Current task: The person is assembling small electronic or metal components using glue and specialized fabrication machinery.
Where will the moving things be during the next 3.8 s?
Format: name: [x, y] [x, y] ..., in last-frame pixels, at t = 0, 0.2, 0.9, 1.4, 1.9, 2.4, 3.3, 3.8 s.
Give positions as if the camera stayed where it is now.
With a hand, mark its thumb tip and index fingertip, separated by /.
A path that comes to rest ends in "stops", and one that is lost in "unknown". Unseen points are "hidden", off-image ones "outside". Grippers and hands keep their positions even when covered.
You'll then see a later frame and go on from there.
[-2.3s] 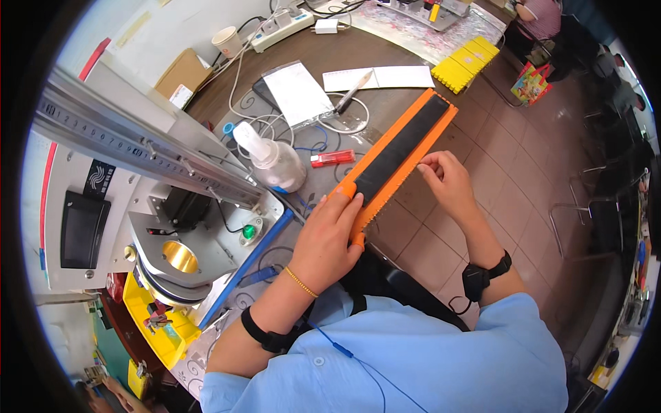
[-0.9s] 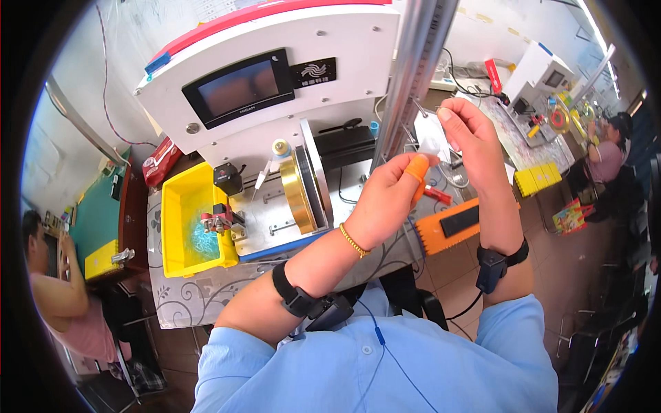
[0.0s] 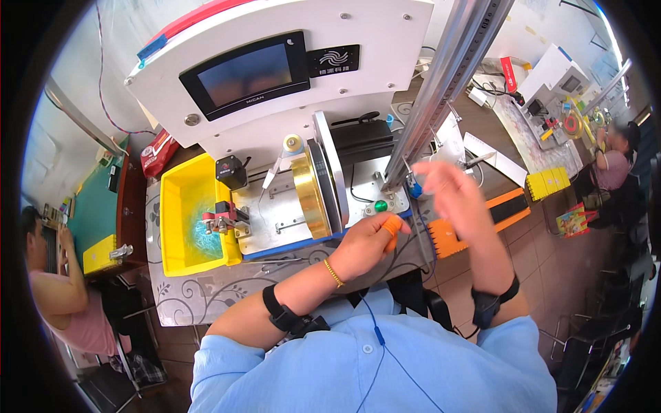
brass winding wheel with blue thread spool: [314, 190] [314, 190] [314, 190] [314, 190] [314, 190] [314, 190] [320, 199] [310, 203]
left hand: [398, 221]/[405, 234] [382, 262]/[383, 273] [315, 188]/[330, 174] [320, 201]/[324, 194] [258, 242]/[252, 234] [248, 249]/[246, 243] [273, 195]/[286, 189] [284, 224]/[300, 207]
right hand: [429, 176]/[419, 176] [422, 189]/[410, 190] [349, 184]/[338, 180] [364, 173]/[353, 180] [282, 244]/[278, 233] [251, 212]/[254, 207] [246, 175]/[256, 163] [278, 203]/[275, 199]

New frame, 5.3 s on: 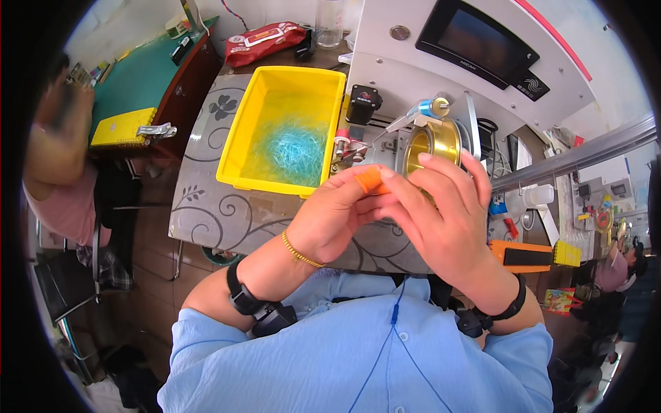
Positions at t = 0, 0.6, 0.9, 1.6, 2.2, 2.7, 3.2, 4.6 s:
left hand: [368, 172]/[386, 169] [335, 166]/[327, 172] [334, 166]/[324, 172] [334, 167]/[321, 173] [332, 168]/[321, 172] [332, 168]/[321, 172] [333, 170]/[322, 173] [329, 164]/[336, 167]
right hand: [402, 205]/[401, 191] [423, 250]/[425, 247] stops

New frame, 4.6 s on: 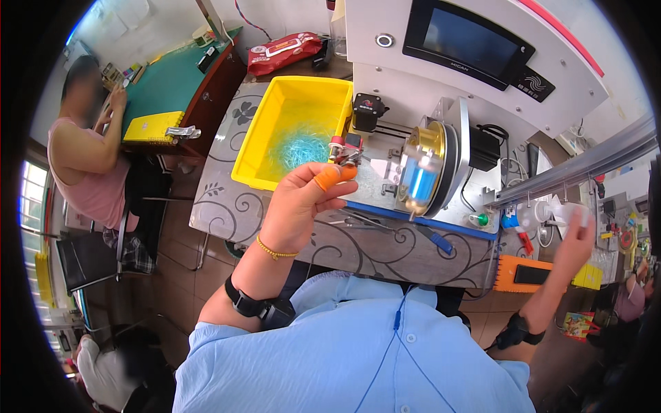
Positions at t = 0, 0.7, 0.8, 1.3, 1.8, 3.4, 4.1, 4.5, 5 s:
small white squeeze glue bottle: [569, 214] [458, 107] [449, 77] [415, 77] [432, 130] [442, 126] [561, 204] [577, 225] [549, 204]
left hand: [329, 168]/[338, 172] [357, 192]/[359, 183] [357, 193]/[359, 183] [358, 194]/[361, 182] [359, 191]/[363, 182] [363, 192]/[364, 183] [363, 193]/[365, 184] [342, 187]/[345, 178] [353, 187]/[355, 178]
right hand: [574, 211]/[579, 212] [470, 112]/[470, 86] [450, 74]/[447, 63] [407, 74]/[411, 70] [411, 146]/[457, 106] [425, 137]/[455, 123] [563, 224]/[564, 190] [578, 228]/[585, 223] [384, 241]/[389, 230]

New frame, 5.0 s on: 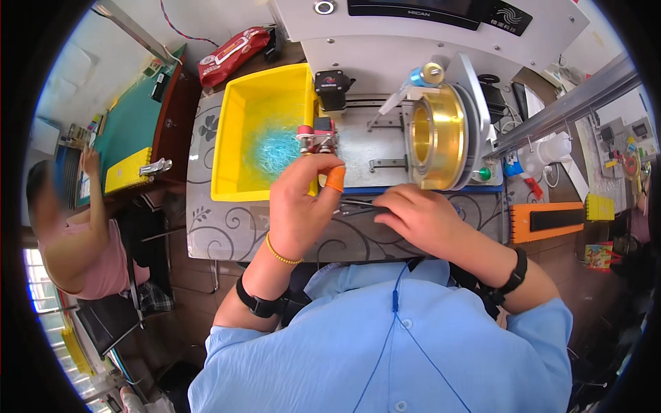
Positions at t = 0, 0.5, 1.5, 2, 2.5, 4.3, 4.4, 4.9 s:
slim silver craft knife: [364, 203] [398, 229] [383, 195] [367, 225] [359, 224] stops
left hand: [338, 174]/[337, 165] [346, 125]/[345, 118] [352, 113]/[354, 112] [299, 99]/[299, 97] [230, 125]/[229, 115] [534, 149]/[534, 144] [534, 149]/[534, 146] [535, 165]/[534, 173]
right hand: [385, 221]/[387, 208] [405, 240]/[403, 225] [382, 186]/[368, 167] [377, 221]/[374, 205] [367, 177]/[366, 164] [552, 140]/[545, 137] [552, 141]/[546, 138] [578, 130]/[571, 125]

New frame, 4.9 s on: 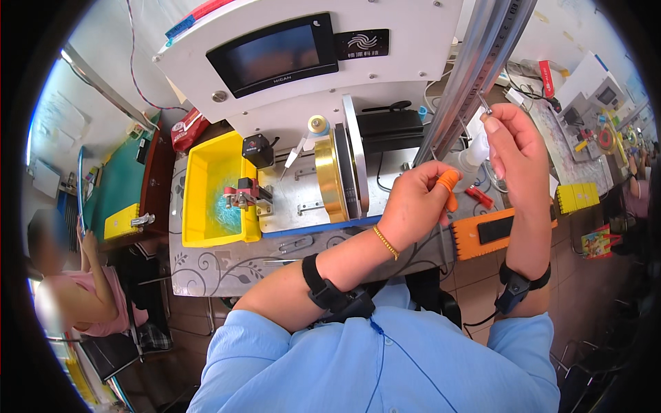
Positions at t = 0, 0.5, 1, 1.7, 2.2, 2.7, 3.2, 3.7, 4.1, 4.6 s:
left hand: [455, 174]/[460, 182] [469, 244]/[477, 207] [449, 257]/[470, 222] [446, 262]/[470, 234] [450, 266]/[480, 232] [452, 265]/[482, 233] [453, 266]/[483, 234] [496, 207]/[522, 212] [460, 159]/[476, 167] [439, 188]/[449, 197]
right hand: [489, 120]/[482, 118] [528, 114]/[517, 110] [592, 288]/[595, 283] [542, 231]/[541, 232] [523, 247]/[522, 247] [512, 246]/[514, 247] [534, 324]/[535, 324] [517, 295]/[518, 289] [497, 105]/[492, 109] [490, 123]/[485, 129]

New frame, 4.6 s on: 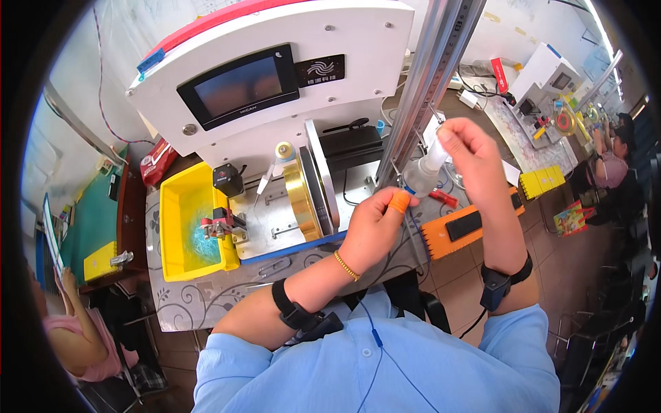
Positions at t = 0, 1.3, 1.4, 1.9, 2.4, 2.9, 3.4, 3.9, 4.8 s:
left hand: [404, 195]/[414, 202] [293, 207]/[301, 200] [294, 205]/[301, 200] [272, 231]/[270, 226] [239, 239]/[239, 236] [269, 258]/[265, 251] [270, 216]/[293, 205] [275, 203]/[287, 199] [279, 221]/[283, 218]
right hand: [445, 129]/[441, 134] [308, 194]/[308, 191] [305, 188]/[301, 187] [367, 227]/[366, 223] [254, 219]/[259, 219] [244, 219]/[251, 215] [254, 170]/[252, 154] [253, 201]/[250, 190] [298, 218]/[284, 199]

